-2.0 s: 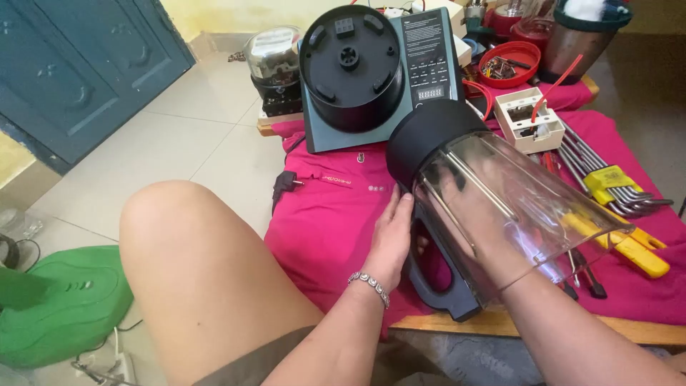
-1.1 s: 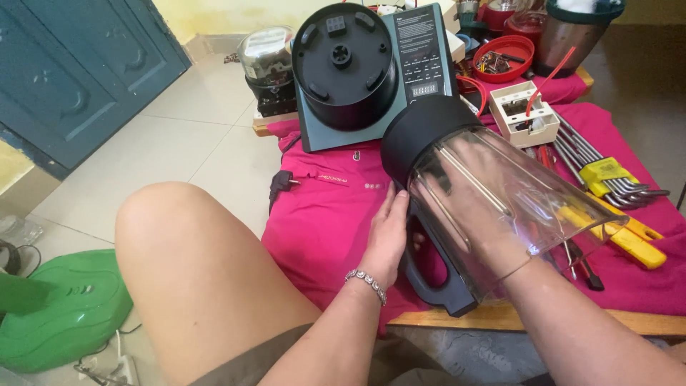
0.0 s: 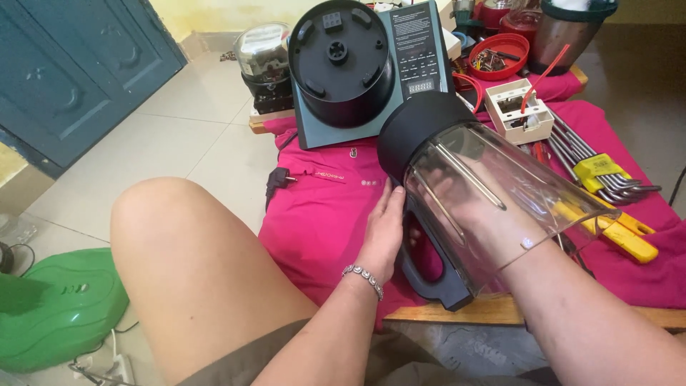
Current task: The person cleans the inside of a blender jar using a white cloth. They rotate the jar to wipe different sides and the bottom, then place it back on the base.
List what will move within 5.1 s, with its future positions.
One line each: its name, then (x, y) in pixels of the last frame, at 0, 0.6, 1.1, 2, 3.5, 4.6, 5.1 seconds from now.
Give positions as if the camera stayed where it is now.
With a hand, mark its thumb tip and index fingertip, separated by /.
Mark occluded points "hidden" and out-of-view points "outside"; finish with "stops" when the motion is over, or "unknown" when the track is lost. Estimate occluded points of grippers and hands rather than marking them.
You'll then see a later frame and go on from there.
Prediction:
right hand: (434, 155)/(434, 159) (432, 152)/(430, 153) (430, 170)/(429, 163) (428, 151)/(433, 140) (430, 158)/(455, 156) (465, 140)/(435, 158) (455, 135)/(441, 158)

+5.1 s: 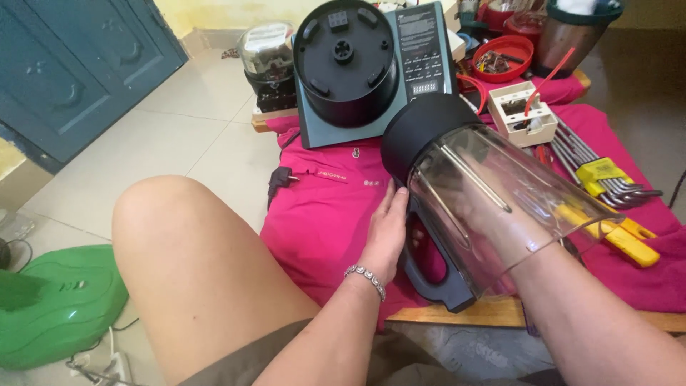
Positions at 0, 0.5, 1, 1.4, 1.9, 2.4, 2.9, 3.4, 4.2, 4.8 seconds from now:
right hand: (458, 137)/(443, 160) (429, 192)/(437, 168) (440, 194)/(444, 201) (435, 208)/(454, 205) (458, 173)/(461, 173) (447, 150)/(455, 152) (454, 165)/(461, 174) (446, 166)/(457, 167) (446, 163)/(455, 162) (460, 160)/(469, 156)

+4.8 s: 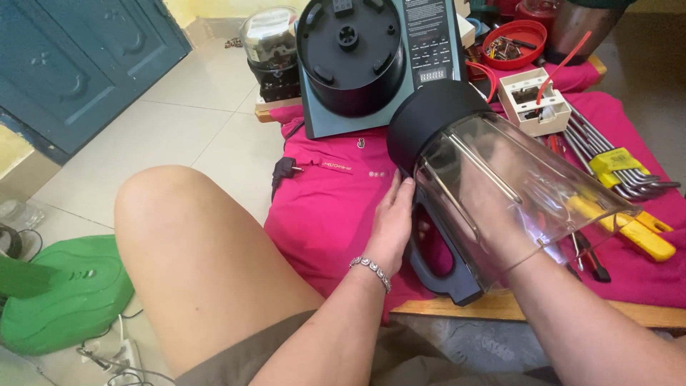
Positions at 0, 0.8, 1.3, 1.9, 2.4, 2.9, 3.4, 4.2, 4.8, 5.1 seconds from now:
glass blender jar with black handle and base: (490, 184) (490, 186) (490, 184) (488, 183) (485, 184) (517, 165) (528, 103) (478, 106) (506, 98) (502, 86)
small crumpled white cloth: hidden hidden hidden hidden (506, 220) (525, 125) outside hidden hidden (541, 2)
left hand: (409, 181)/(399, 173) (408, 180)/(399, 174) (409, 180)/(398, 172) (407, 180)/(397, 173) (411, 171)/(401, 172) (428, 159)/(447, 182) (456, 167)/(481, 172) (437, 164)/(453, 167) (478, 103)/(484, 136) (474, 14)/(486, 64)
right hand: (466, 149)/(476, 145) (465, 152)/(468, 140) (469, 151)/(465, 151) (464, 141)/(472, 134) (505, 186)/(507, 182) (530, 115)/(523, 105) outside (550, 121)/(544, 119) (537, 137)/(534, 134) (543, 10)/outside

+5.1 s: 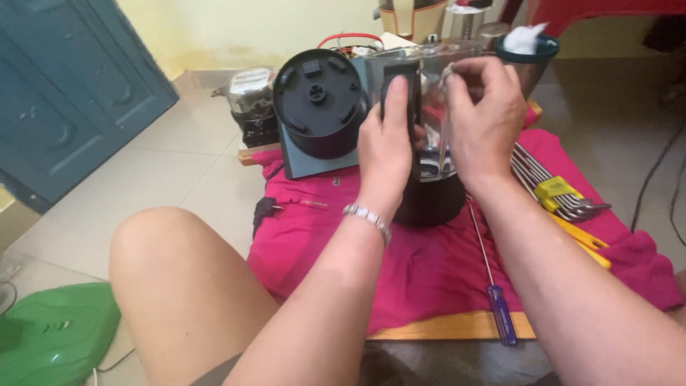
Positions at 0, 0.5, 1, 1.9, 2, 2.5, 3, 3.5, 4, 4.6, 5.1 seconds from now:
glass blender jar with black handle and base: (429, 134) (411, 137) (407, 141) (391, 137) (389, 138) (394, 142) (401, 149) (396, 148) (395, 156) (413, 157) (419, 151)
small crumpled white cloth: (450, 73) (409, 56) (411, 98) (414, 162) (415, 168) (436, 92) hidden hidden hidden hidden hidden
left hand: (397, 84)/(418, 117) (384, 76)/(406, 114) (370, 78)/(396, 113) (328, 89)/(365, 122) (320, 92)/(357, 127) (315, 113)/(346, 150) (310, 126)/(344, 166) (300, 126)/(335, 163) (295, 137)/(327, 158) (319, 154)/(308, 160) (353, 116)/(339, 135)
right hand: (452, 78)/(456, 71) (413, 54)/(412, 48) (406, 66)/(406, 58) (424, 140)/(424, 130) (416, 176)/(416, 168) (442, 94)/(447, 88) (460, 139)/(454, 142) (459, 131)/(460, 139) (441, 130)/(438, 132) (457, 150)/(453, 146) (479, 170)/(474, 170)

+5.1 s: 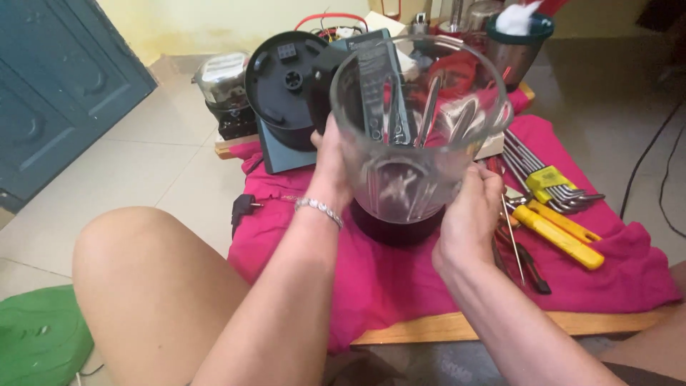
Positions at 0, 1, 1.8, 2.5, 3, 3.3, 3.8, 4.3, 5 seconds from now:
glass blender jar with black handle and base: (409, 145) (406, 155) (408, 155) (399, 153) (401, 152) (399, 150) (397, 156) (398, 154) (386, 160)
small crumpled white cloth: hidden (474, 111) hidden hidden (480, 75) (458, 88) (474, 72) (473, 83) (472, 99)
left hand: (337, 108)/(324, 127) (363, 109)/(323, 110) (379, 112)/(325, 110) (318, 64)/(343, 58) (322, 76)/(352, 65) (321, 76)/(358, 67) (318, 82)/(356, 72) (330, 155)/(330, 143) (300, 121)/(343, 111)
right hand: (474, 168)/(468, 166) (466, 122)/(474, 117) (456, 165)/(451, 163) (459, 173)/(456, 159) (493, 78)/(485, 71) (472, 89)/(471, 84) (484, 80)/(476, 78) (438, 87)/(434, 95) (470, 106)/(472, 104)

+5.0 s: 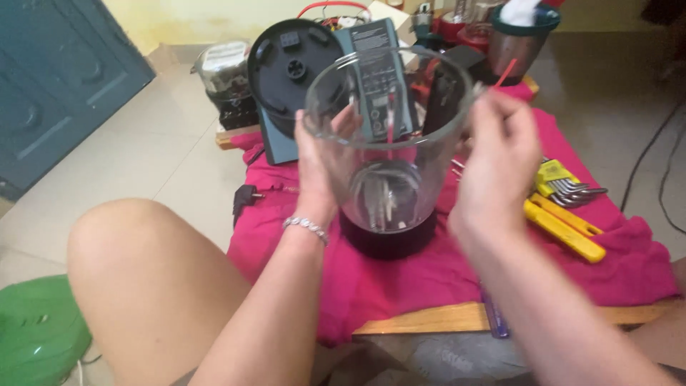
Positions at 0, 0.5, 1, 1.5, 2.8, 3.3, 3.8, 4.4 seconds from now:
small crumpled white cloth: (478, 91) hidden hidden hidden hidden hidden (481, 134) hidden
left hand: (300, 112)/(345, 103) (323, 163)/(334, 160) (329, 186)/(343, 190) (330, 191)/(341, 191) (331, 193)/(341, 193) (331, 193)/(341, 193) (328, 189)/(338, 191) (300, 159)/(320, 151)
right hand: (477, 98)/(478, 97) (465, 147)/(463, 157) (446, 195)/(443, 194) (453, 185)/(446, 187) (482, 88)/(480, 88) (470, 122)/(461, 122) (495, 127)/(485, 132) (489, 122)/(477, 118)

